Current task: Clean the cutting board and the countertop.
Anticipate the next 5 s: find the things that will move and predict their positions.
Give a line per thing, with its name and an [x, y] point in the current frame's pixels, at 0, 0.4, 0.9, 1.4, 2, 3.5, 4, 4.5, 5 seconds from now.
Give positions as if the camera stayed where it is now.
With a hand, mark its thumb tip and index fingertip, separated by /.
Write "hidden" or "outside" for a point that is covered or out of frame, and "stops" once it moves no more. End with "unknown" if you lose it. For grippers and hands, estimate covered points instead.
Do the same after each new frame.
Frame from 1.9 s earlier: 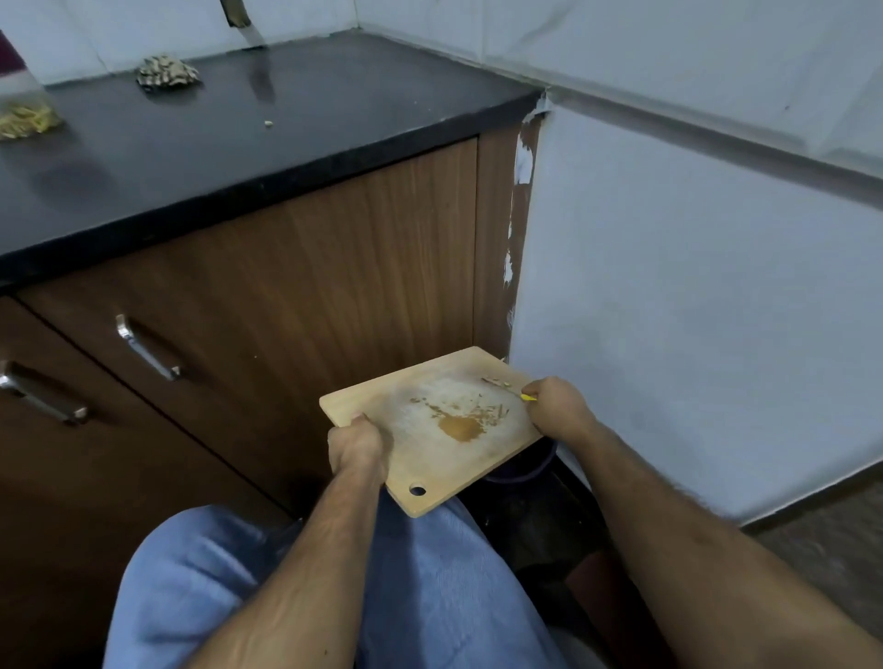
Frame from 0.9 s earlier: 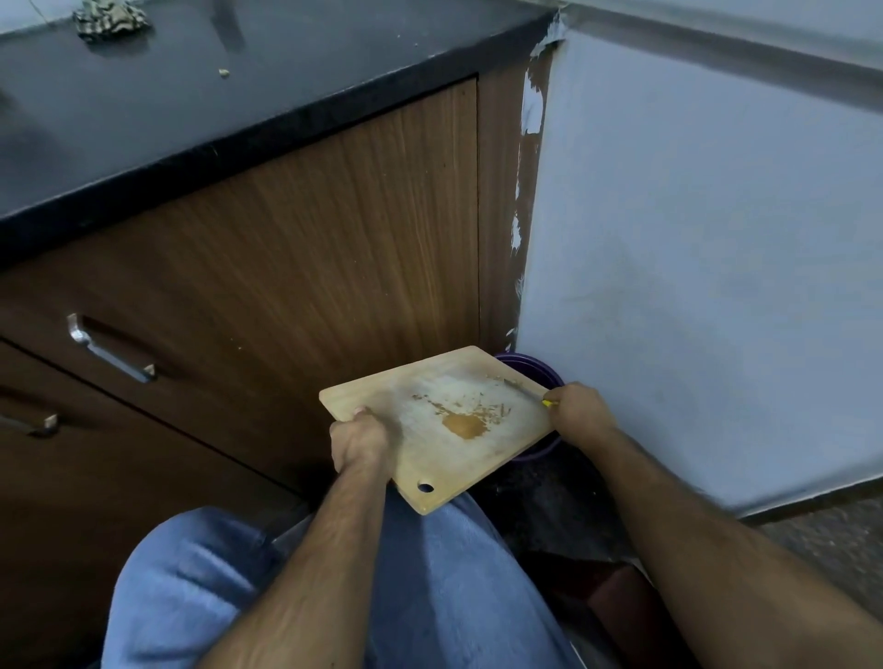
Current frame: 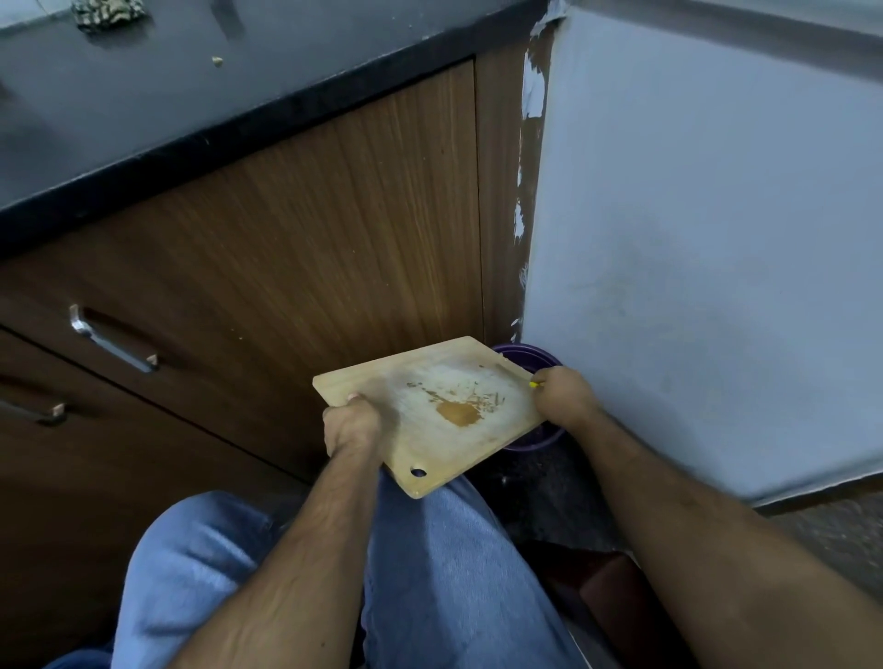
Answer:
wooden cutting board: [435, 410] [435, 409] [431, 408] [432, 404] [375, 400] outside outside stops
yellow-handled knife: [531, 383] [530, 373] [550, 386] [543, 347] [495, 328] outside outside outside outside
left hand: [354, 393]/[345, 413] [352, 391]/[343, 411] [343, 390]/[333, 411] [333, 381]/[328, 400] [255, 392]/[265, 405] outside outside outside outside
right hand: [546, 390]/[534, 382] [541, 381]/[529, 379] [559, 395]/[552, 394] [542, 345]/[549, 357] [507, 325]/[504, 325] [52, 36]/[73, 36] [101, 43]/[109, 50] [101, 45]/[106, 52] outside

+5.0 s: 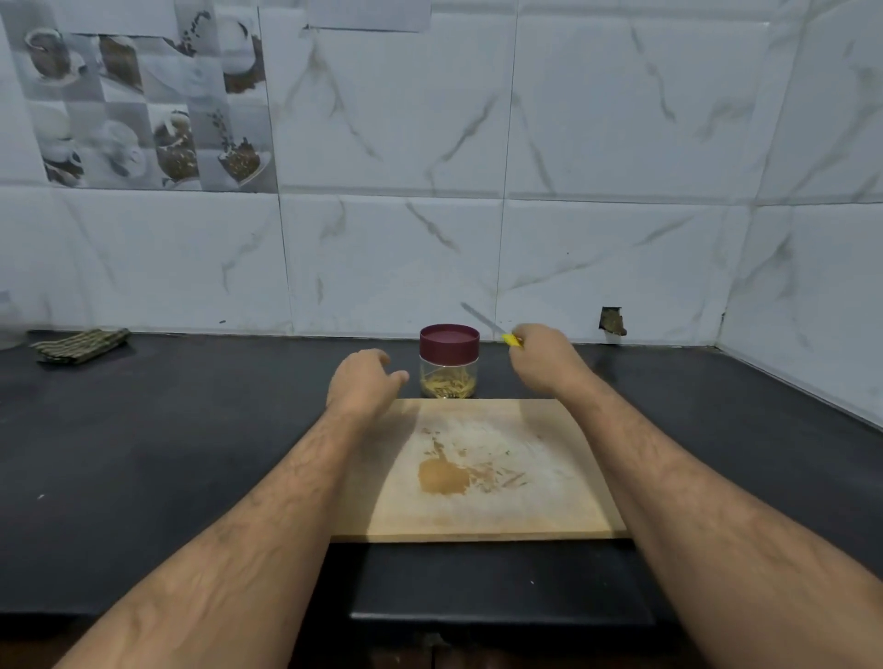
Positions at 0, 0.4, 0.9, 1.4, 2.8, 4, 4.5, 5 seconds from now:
yellow-handled knife: [505, 337] [450, 326] stops
black and white checkered cloth: [547, 360] [547, 360] [547, 360] [547, 360] [539, 348] [501, 463] [499, 421] [540, 437]
left hand: [402, 369]/[383, 356] [424, 363]/[412, 358] [439, 368]/[425, 363] [439, 368]/[420, 347] [439, 395]/[432, 399] [432, 443]/[436, 446] [438, 445]/[437, 434] [439, 447]/[441, 434]
right hand: [523, 353]/[517, 361] [468, 328]/[461, 322] [485, 309]/[484, 303] [478, 379]/[473, 375] [561, 340]/[545, 341] [519, 478]/[511, 464] [516, 431]/[505, 434] [559, 449]/[554, 462]

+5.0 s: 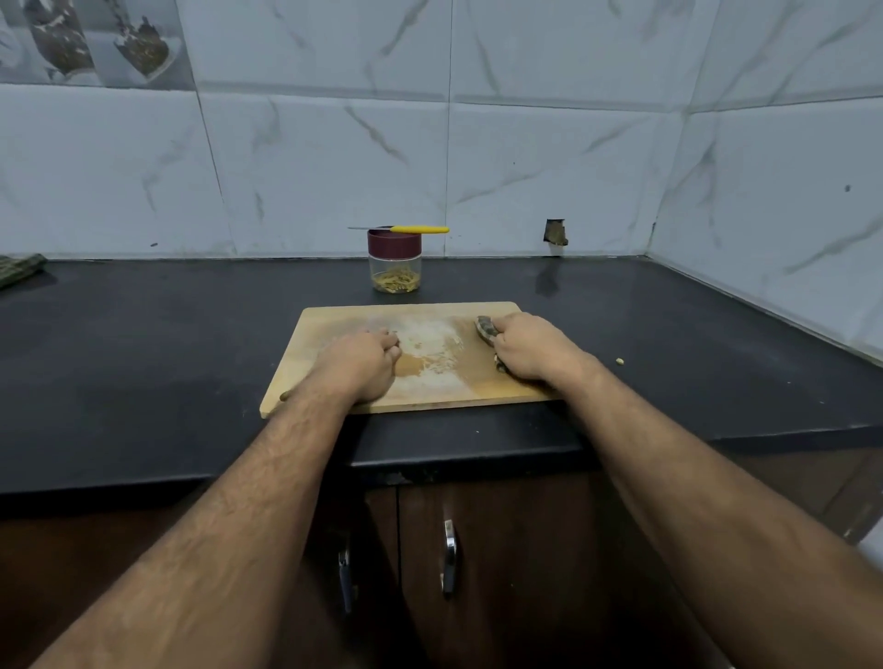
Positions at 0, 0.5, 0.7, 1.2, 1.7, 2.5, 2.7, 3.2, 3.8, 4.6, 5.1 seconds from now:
black and white checkered cloth: [487, 331] [436, 304] [431, 330] [442, 324] [491, 333] [444, 345] [436, 320] [450, 343] [341, 312] [317, 313] [318, 358]
left hand: [395, 342]/[396, 333] [393, 341]/[395, 335] [393, 340]/[392, 339] [393, 341]/[392, 340] [329, 348]/[329, 363] [319, 346]/[324, 353] [320, 348]/[323, 359] [311, 353]/[308, 360] [304, 355]/[309, 371] [297, 369]/[288, 352] [285, 384]/[282, 360]
right hand: [503, 338]/[499, 350] [445, 308]/[436, 311] [442, 328]/[434, 337] [456, 325]/[449, 336] [506, 335]/[496, 340] [464, 356]/[459, 362] [454, 325]/[447, 336] [463, 333]/[440, 341] [360, 316]/[349, 318] [338, 313]/[326, 320] [330, 352]/[307, 352]

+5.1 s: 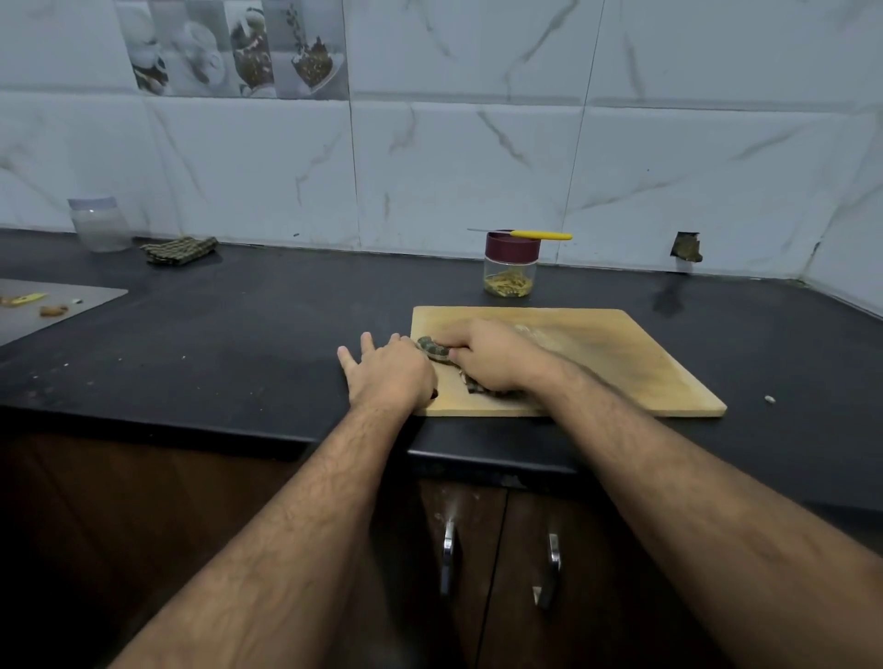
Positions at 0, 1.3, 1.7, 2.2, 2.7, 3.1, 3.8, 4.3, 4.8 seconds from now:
wooden cutting board: [545, 356] [545, 356] [545, 356] [545, 356] [545, 356] [556, 363] [512, 334] [369, 296] [349, 295]
black and white checkered cloth: [439, 352] [490, 409] [488, 372] [608, 382] [645, 357] [734, 393] [670, 363] [490, 308] [450, 303]
left hand: [406, 372]/[402, 350] [410, 368]/[405, 355] [411, 370]/[405, 363] [408, 368]/[407, 365] [408, 361]/[410, 353] [415, 347]/[409, 364] [382, 311]/[365, 321] [264, 294]/[260, 305] [259, 286]/[254, 299]
right hand: [450, 347]/[427, 345] [511, 403]/[478, 396] [513, 379]/[481, 364] [634, 387]/[601, 374] [679, 366]/[643, 356] [738, 352]/[725, 373] [640, 343]/[640, 352] [473, 288]/[469, 296] [434, 292]/[431, 299]

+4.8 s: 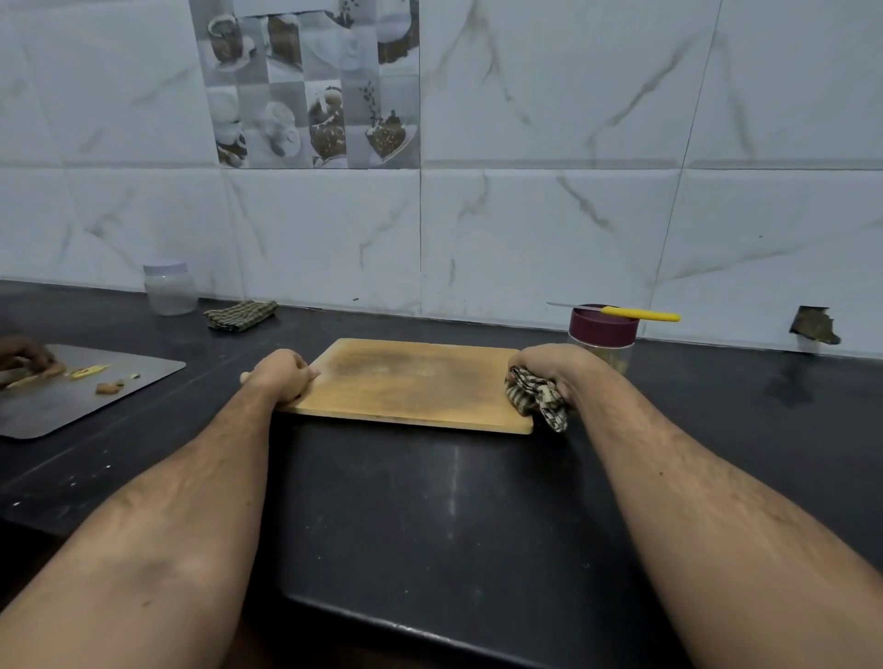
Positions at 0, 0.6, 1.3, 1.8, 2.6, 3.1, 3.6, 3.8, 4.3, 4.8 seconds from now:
black and white checkered cloth: [535, 396] [605, 477] [530, 551] [625, 560] [774, 544] [558, 464] [545, 435] [529, 414] [675, 421] [578, 393]
left hand: [318, 364]/[311, 377] [394, 376]/[393, 377] [448, 485]/[452, 508] [452, 488]/[453, 460] [527, 486]/[518, 478] [498, 451]/[491, 453] [509, 416]/[513, 420] [497, 414]/[512, 420] [506, 414]/[509, 412] [518, 414]/[514, 415]
right hand: [516, 381]/[512, 390] [567, 413]/[577, 422] [533, 568]/[544, 541] [650, 587]/[634, 542] [786, 532]/[766, 514] [572, 456]/[570, 446] [551, 433]/[553, 427] [534, 421]/[538, 409] [682, 429]/[683, 429] [596, 397]/[592, 400]

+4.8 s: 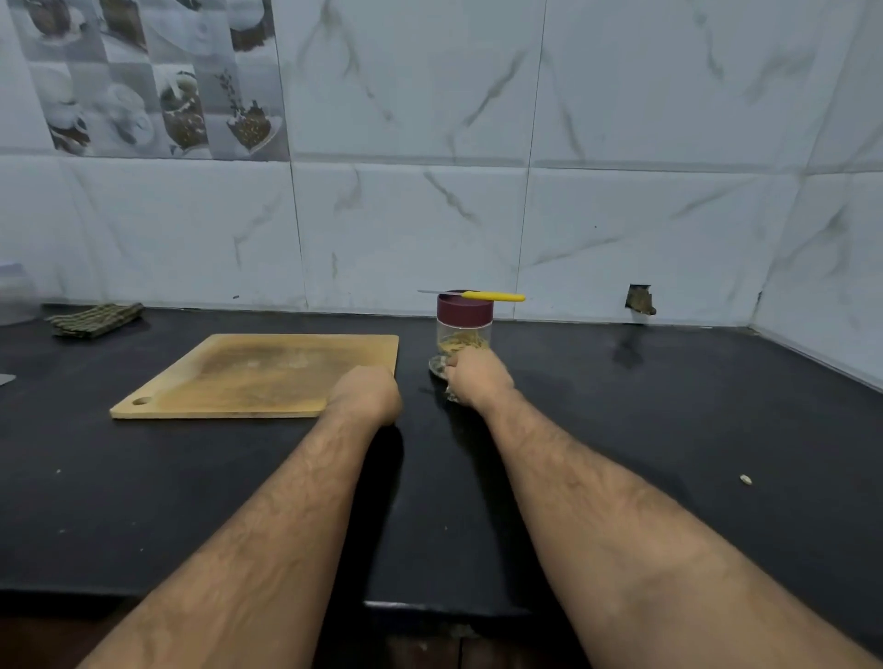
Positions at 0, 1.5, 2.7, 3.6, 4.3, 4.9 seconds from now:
black and white checkered cloth: [441, 371] [463, 430] [617, 457] [559, 353] [727, 418] [717, 407]
left hand: [379, 394]/[380, 395] [399, 418]/[403, 420] [523, 446]/[520, 433] [503, 364]/[497, 370] [546, 399]/[541, 394] [531, 358]/[525, 352]
right hand: [456, 373]/[455, 376] [477, 444]/[466, 427] [637, 469]/[613, 454] [571, 365]/[567, 356] [741, 449]/[733, 432] [601, 365]/[600, 359]

